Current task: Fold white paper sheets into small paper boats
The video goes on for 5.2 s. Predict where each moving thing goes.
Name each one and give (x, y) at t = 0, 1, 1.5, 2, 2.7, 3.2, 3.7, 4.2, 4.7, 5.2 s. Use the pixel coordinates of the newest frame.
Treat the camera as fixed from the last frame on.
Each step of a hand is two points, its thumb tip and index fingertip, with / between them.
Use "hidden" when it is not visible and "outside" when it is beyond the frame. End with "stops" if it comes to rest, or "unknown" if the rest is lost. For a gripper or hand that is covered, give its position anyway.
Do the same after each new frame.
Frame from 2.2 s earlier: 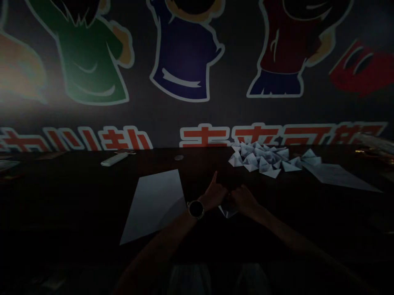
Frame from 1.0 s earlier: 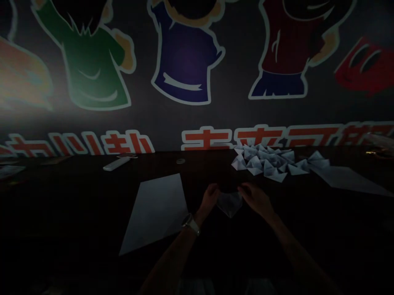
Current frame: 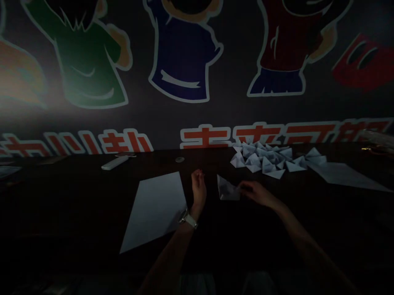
white paper boat: (228, 191) (223, 161) stops
white paper sheet: hidden hidden hidden hidden hidden hidden hidden (172, 210) (173, 212) (179, 204)
stack of white paper: (156, 208) (163, 205) (169, 206) (167, 206) (165, 206) (165, 209) (165, 216) (170, 211) (169, 215) (160, 225)
left hand: (200, 173)/(201, 171) (183, 227)/(184, 207) (176, 230)/(189, 217) unknown
right hand: (240, 190)/(237, 191) (228, 178)/(229, 171) (231, 179)/(229, 178) (208, 201)/(203, 194) (198, 227)/(194, 216) (199, 226)/(189, 218) (195, 244)/(189, 224) (182, 248)/(179, 236) (182, 254)/(180, 230) (200, 198)/(204, 203)

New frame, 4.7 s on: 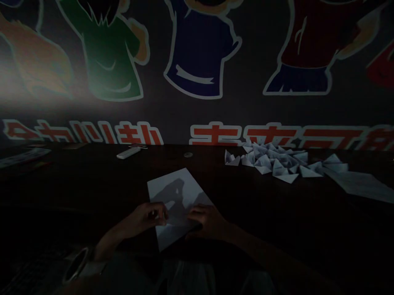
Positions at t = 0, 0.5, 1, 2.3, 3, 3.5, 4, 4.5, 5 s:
white paper sheet: (180, 203) (186, 197) (241, 196) (240, 222) (243, 240) (248, 258) (251, 252) (237, 188) (242, 194)
stack of white paper: (177, 206) (168, 213) (164, 199) (162, 197) stops
left hand: (166, 219)/(161, 222) (204, 236)/(207, 220) (190, 241)/(195, 219) (216, 221)/(211, 207) (216, 242)/(218, 223) (214, 263)/(218, 241) (216, 238)/(204, 211) (217, 174)/(211, 182) (217, 177)/(211, 188)
right hand: (186, 242)/(185, 220) (206, 193)/(210, 198) (274, 196)/(275, 194) (268, 222)/(269, 227) (270, 229)/(275, 228) unknown

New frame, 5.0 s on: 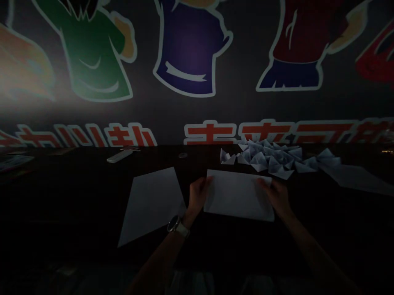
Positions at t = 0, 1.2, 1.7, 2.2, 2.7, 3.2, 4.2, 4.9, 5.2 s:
white paper sheet: (238, 195) (238, 195) (238, 194) (239, 195) (240, 198) (240, 194) (246, 197) (231, 203) (232, 203)
left hand: (211, 178)/(206, 191) (210, 178)/(206, 190) (209, 178)/(205, 190) (208, 178)/(205, 190) (208, 179)/(206, 189) (209, 178)/(205, 189) (211, 179)/(212, 187) (204, 193)/(211, 181) (212, 194)/(213, 193)
right hand: (258, 180)/(258, 182) (262, 180)/(261, 182) (264, 179)/(266, 185) (266, 179)/(269, 187) (260, 185)/(259, 184) (263, 182)/(261, 183) (275, 184)/(274, 188) (247, 193)/(243, 190) (248, 193)/(245, 193)

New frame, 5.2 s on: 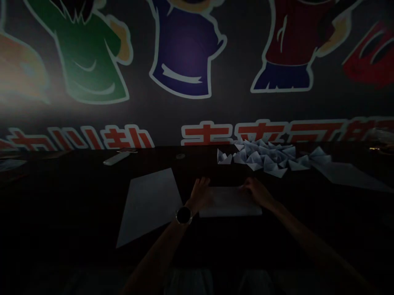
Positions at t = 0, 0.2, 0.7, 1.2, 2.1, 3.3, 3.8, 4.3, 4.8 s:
white paper sheet: (229, 202) (229, 201) (229, 202) (229, 203) (229, 203) (231, 204) (232, 201) (236, 197) (239, 203)
left hand: (210, 193)/(211, 192) (220, 200)/(213, 193) (220, 200)/(214, 192) (221, 200)/(214, 192) (219, 199)/(213, 189) (222, 202)/(223, 194) (226, 211)/(230, 205) (223, 191)/(208, 171) (208, 184)/(209, 183)
right hand: (244, 192)/(241, 192) (243, 193)/(241, 193) (218, 236)/(221, 208) (252, 241)/(252, 215) (262, 193)/(257, 189) (242, 196)/(246, 183) (259, 188)/(258, 196) (255, 182)/(253, 183) (264, 185)/(261, 187)

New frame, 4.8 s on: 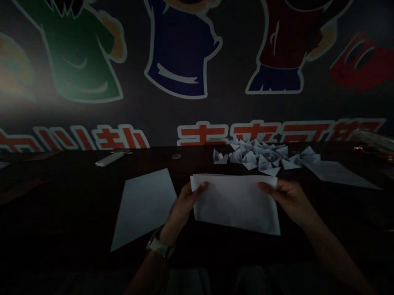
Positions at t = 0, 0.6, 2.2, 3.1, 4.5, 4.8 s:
white paper sheet: (235, 202) (234, 197) (229, 187) (228, 195) (234, 198) (234, 198)
right hand: (258, 185)/(256, 186) (258, 182)/(262, 191) (270, 197)/(271, 207) (254, 199)/(259, 205) (258, 175)/(266, 183) (257, 177)/(268, 175)

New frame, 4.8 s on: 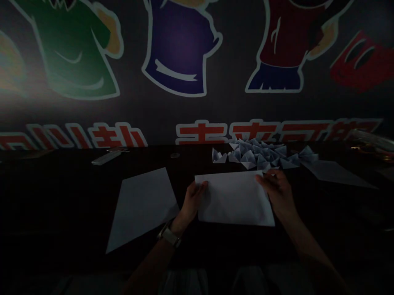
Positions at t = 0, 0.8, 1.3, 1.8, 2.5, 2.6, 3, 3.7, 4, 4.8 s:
white paper sheet: (233, 198) (226, 201) (224, 205) stops
left hand: (208, 184)/(208, 184) (206, 188)/(205, 185) (202, 192)/(209, 178) (217, 196)/(218, 192) (231, 209)/(231, 195) (232, 212)/(234, 198) (230, 202)/(231, 192) (240, 226)/(248, 215) (243, 240)/(250, 222) (246, 247)/(251, 227)
right hand: (257, 177)/(267, 175) (241, 184)/(237, 183) (239, 190)/(232, 190) (240, 190)/(233, 188) (237, 190)/(232, 188) (237, 190)/(232, 188) (240, 191)/(233, 187) (238, 189)/(234, 185) (238, 189)/(234, 186) (241, 216)/(238, 198)

